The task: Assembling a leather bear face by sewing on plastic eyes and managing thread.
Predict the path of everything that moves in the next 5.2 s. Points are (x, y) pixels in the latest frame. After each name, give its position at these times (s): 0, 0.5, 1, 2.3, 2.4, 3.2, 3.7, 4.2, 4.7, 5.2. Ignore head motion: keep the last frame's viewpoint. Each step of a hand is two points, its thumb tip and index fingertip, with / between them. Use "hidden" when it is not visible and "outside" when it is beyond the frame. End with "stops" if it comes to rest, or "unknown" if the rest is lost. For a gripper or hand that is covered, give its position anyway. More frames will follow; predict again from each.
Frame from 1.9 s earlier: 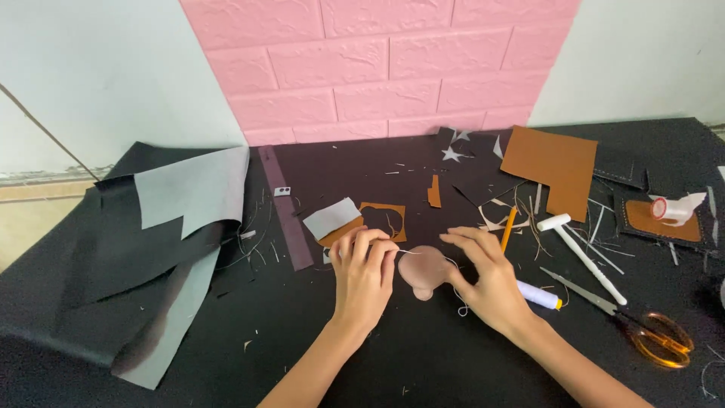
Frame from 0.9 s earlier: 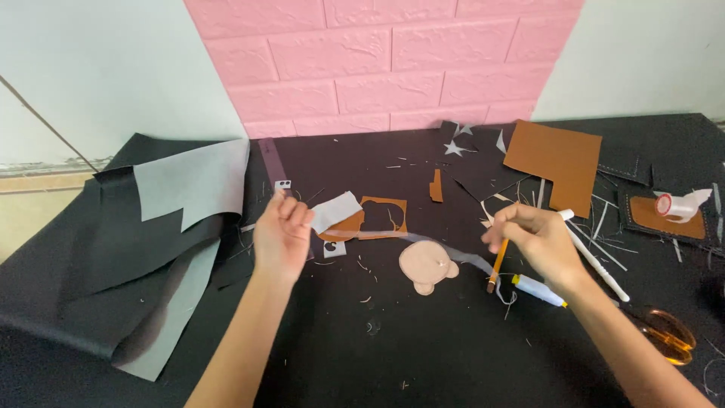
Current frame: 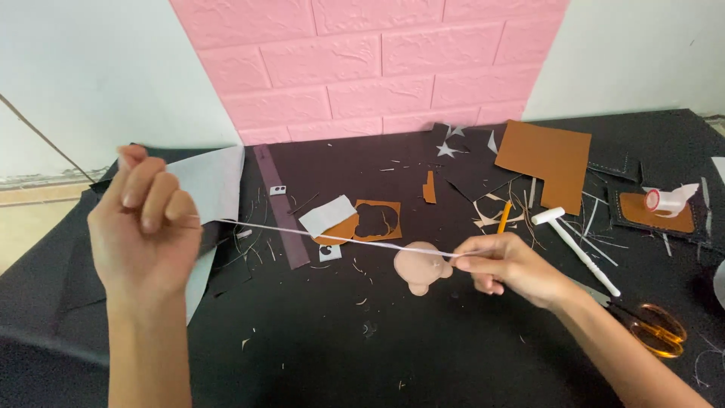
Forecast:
brown leather bear face cutout: (420, 266) (420, 266) (420, 266) (420, 267) (420, 269) (417, 260) (425, 265) (429, 279) stops
needle with white thread: (334, 238) (339, 232) (382, 217) (601, 258) (627, 263) (569, 292) (563, 290) stops
left hand: (130, 155)/(127, 152) (160, 202)/(143, 190) (239, 200)/(232, 219) (406, 291)/(408, 274) (402, 287)/(404, 278) (392, 272)/(394, 284) (400, 261)/(407, 259) (414, 274)/(403, 286) (412, 267)/(398, 286) (403, 270)/(402, 236)
right hand: (458, 266)/(451, 271) (480, 248)/(459, 248) (532, 205)/(533, 205) unknown

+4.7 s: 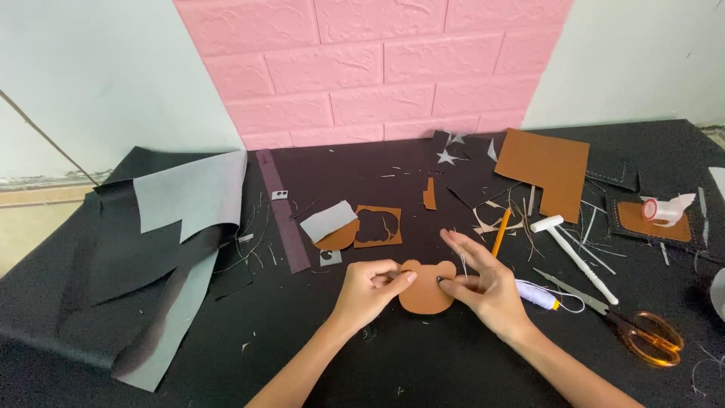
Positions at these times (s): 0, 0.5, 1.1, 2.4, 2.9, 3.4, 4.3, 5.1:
brown leather bear face cutout: (426, 288) (425, 287) (450, 284) hidden hidden hidden (424, 223) (432, 238)
needle with white thread: (562, 297) (560, 297) (490, 283) (478, 191) (460, 200) (437, 205) (473, 246) (486, 300)
left hand: (413, 275)/(398, 293) (403, 278)/(403, 244) (429, 291)/(436, 289) unknown
right hand: (444, 284)/(448, 232) (444, 285)/(453, 230) (502, 260)/(489, 249) (482, 85)/(482, 91) (448, 81)/(446, 85) (411, 88)/(409, 90) (514, 189)/(498, 197) (494, 191)/(476, 195)

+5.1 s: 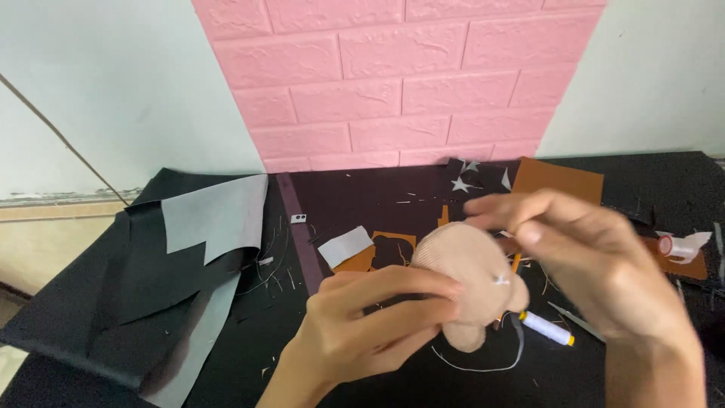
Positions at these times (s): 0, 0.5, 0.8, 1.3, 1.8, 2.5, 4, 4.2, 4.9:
brown leather bear face cutout: (468, 280) (443, 261) (458, 284) (577, 318) (616, 329) (722, 360) (482, 302) (489, 302) (510, 322)
needle with white thread: (518, 340) (484, 333) (458, 325) hidden hidden hidden (513, 355) (537, 300) (532, 363)
left hand: (439, 297)/(446, 309) (419, 275)/(430, 285) (440, 269)/(448, 273) (604, 301)/(635, 325) outside (686, 298)/(711, 339) (479, 340)/(477, 342) (476, 336)/(474, 334) (479, 311)/(489, 305)
right hand: (525, 233)/(508, 237) (484, 267)/(475, 278) (463, 267)/(457, 271) (435, 256)/(437, 264) (428, 260)/(424, 264) (407, 255)/(397, 251) (567, 317)/(542, 313) (579, 298)/(546, 299) (548, 315)/(506, 312)

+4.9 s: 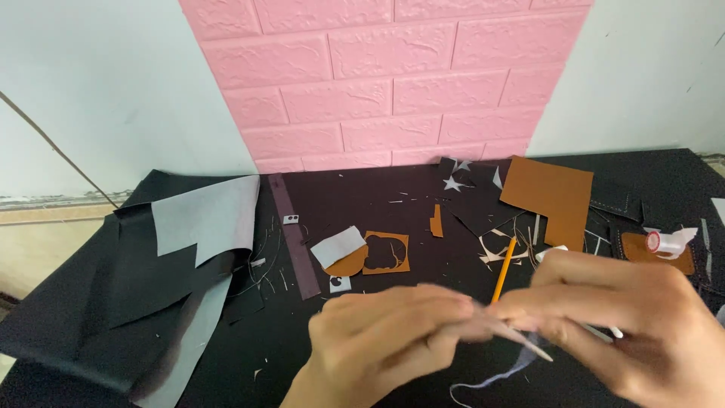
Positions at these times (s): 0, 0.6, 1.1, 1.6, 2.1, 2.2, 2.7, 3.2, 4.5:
brown leather bear face cutout: (493, 326) (472, 310) (474, 308) (482, 312) (487, 323) (488, 321) (494, 324) (490, 329) (502, 234)
needle with white thread: (515, 365) (436, 376) (443, 377) (442, 378) (437, 381) (436, 382) (441, 388) (446, 393) (468, 343)
left hand: (463, 315)/(472, 309) (434, 285)/(440, 281) (438, 288)/(445, 285) (442, 289)/(446, 300) (444, 296)/(447, 300) (442, 294)/(447, 294) (450, 301)/(442, 316) (449, 303)/(438, 318) (370, 334)/(374, 327)
right hand: (530, 317)/(491, 315) (468, 272)/(449, 276) (461, 273)/(465, 287) (460, 266)/(463, 290) (468, 279)/(460, 296) (467, 277)/(462, 295) (462, 293)/(475, 296) (480, 284)/(501, 296) (507, 225)/(516, 231)

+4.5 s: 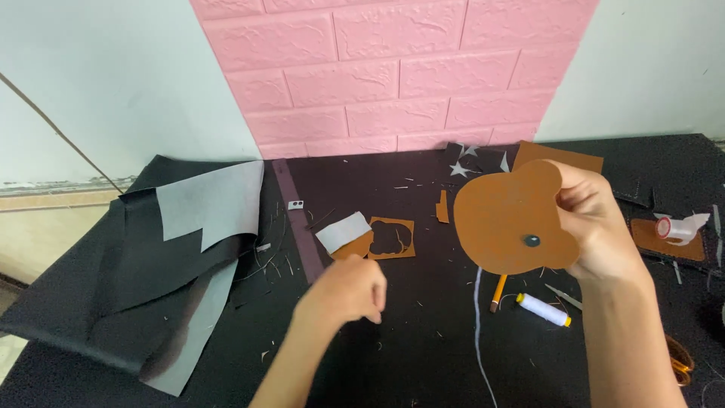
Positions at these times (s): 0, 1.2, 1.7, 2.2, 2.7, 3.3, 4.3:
brown leather bear face cutout: (513, 220) (510, 219) (499, 264) (495, 282) (511, 297) (510, 308) (526, 310)
needle with white thread: (477, 329) (472, 324) (466, 354) (468, 363) (483, 373) (487, 381) (491, 383)
small black eye piece: hidden hidden (437, 291) (461, 287) (471, 304) stops
left hand: (376, 320)/(380, 313) (375, 324)/(376, 324) (436, 295)/(427, 295) (463, 291)/(460, 281) (486, 304)/(462, 295) (475, 294)/(477, 287) (475, 296)/(474, 292)
right hand: (518, 211)/(528, 216) (516, 216)/(529, 214) (484, 249)/(491, 244) (477, 266)/(481, 264) (482, 270)/(492, 276) (481, 283)/(495, 282) (486, 282)/(499, 285)

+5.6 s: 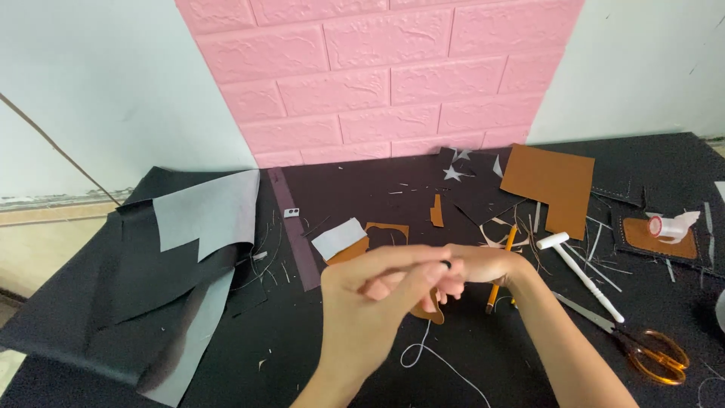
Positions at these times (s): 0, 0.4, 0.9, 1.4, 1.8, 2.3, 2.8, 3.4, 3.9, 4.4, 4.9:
brown leather bear face cutout: (431, 308) (423, 306) (429, 300) (411, 292) stops
small black eye piece: (446, 264) (445, 261) (453, 268) (440, 258) (430, 252) (417, 244) (401, 261) (422, 273) (422, 275) (421, 278) (421, 282)
orange-handled scissors: (621, 334) (621, 334) (621, 334) (621, 334) (621, 338) (664, 299) (440, 325) (444, 334) (445, 337) (449, 337) (451, 339)
left hand: (438, 266)/(448, 254) (430, 246)/(451, 244) (447, 263)/(458, 250) (434, 252)/(444, 254) (426, 249)/(432, 247) (413, 246)/(410, 214) (393, 268)/(338, 243) (416, 277)/(372, 281) (416, 282)/(367, 294) (413, 283)/(357, 299) (416, 285)/(355, 305)
right hand: (460, 285)/(414, 287) (449, 276)/(447, 282) (446, 263)/(442, 274) (613, 296)/(631, 292) (648, 357)/(639, 327) (675, 311)/(646, 281) (434, 397)/(385, 282) (446, 377)/(422, 268) (445, 377)/(420, 268) (456, 398)/(416, 280) (460, 401)/(419, 283)

